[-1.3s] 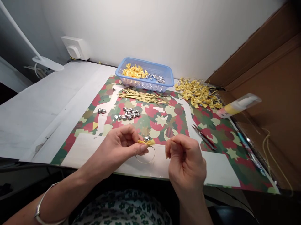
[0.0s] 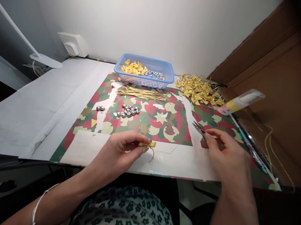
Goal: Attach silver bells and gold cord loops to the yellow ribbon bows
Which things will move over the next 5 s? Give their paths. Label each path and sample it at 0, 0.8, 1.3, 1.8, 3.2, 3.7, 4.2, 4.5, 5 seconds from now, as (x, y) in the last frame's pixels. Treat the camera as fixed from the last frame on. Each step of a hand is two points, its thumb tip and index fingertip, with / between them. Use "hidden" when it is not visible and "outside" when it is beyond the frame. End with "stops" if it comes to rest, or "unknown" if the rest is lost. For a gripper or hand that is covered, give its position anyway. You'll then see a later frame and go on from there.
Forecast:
yellow bow with silver bell and gold loop: (149, 144) (149, 147) (148, 148) (147, 147) (150, 151) (147, 143) (159, 145) (147, 148) (149, 155)
red and black thread snips: (182, 146) (162, 159) (160, 159) (159, 158) (157, 155) (185, 132) (192, 139) stops
left hand: (146, 146)/(149, 145) (149, 149)/(149, 148) (150, 152)/(149, 148) (148, 149)/(146, 148) (152, 153)/(148, 146) (144, 144)/(144, 142) (146, 144)/(143, 138) (145, 143)/(142, 138) (141, 149)/(144, 145)

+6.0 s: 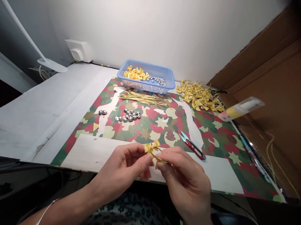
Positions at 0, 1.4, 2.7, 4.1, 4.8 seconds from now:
yellow bow with silver bell and gold loop: (152, 148) (150, 155) (149, 162) hidden hidden
left hand: (157, 154)/(154, 166) (149, 155)/(151, 152) (153, 165)/(154, 158) (140, 152)/(145, 142) (138, 148)/(141, 152)
right hand: (160, 161)/(154, 162) (163, 161)/(160, 154) (166, 172)/(166, 157) (210, 106)/(212, 103) (174, 156)/(171, 158)

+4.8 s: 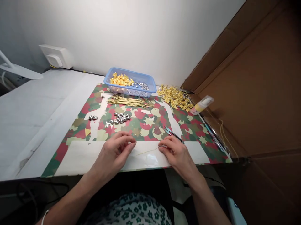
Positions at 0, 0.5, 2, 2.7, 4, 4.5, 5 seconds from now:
needle with yellow thread: (150, 151) (157, 151) (159, 138) (157, 137) (145, 139) (145, 141) (151, 138)
left hand: (133, 144)/(135, 147) (132, 149)/(133, 154) (148, 142)/(144, 148) (149, 150)/(149, 160) (139, 147)/(129, 148) (139, 146)/(125, 147) (139, 148)/(128, 150)
right hand: (162, 146)/(160, 148) (167, 149)/(163, 150) (168, 134)/(163, 140) (165, 127)/(160, 136) (154, 130)/(151, 134) (154, 134)/(151, 139) (166, 130)/(165, 132)

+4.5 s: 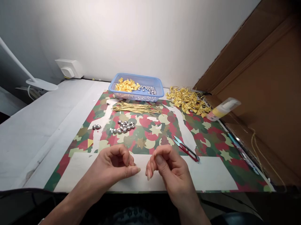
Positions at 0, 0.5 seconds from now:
needle with yellow thread: (145, 162) (153, 160)
right hand: (157, 152)/(154, 159) (174, 147)/(173, 150)

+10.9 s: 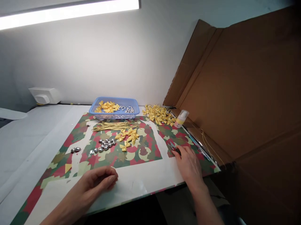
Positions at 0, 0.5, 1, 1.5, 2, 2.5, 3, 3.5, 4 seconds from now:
yellow ribbon bow: hidden hidden (133, 132) (118, 155) (126, 158) (136, 167) (136, 167) (136, 164) (130, 166)
left hand: (117, 172)/(116, 183) (115, 180)/(116, 187) (114, 180)/(116, 186) (115, 156)/(119, 159) (112, 154)/(116, 155) (133, 159)/(129, 176) (134, 158)/(133, 175) (137, 162)/(134, 177) (129, 155)/(128, 168)
right hand: (176, 150)/(176, 147) (139, 129)/(139, 127) (134, 127)/(137, 131) (126, 158)/(123, 163) (130, 157)/(132, 163) (148, 160)/(143, 166) (145, 158)/(145, 178) (136, 160)/(136, 163) (136, 157)/(135, 158)

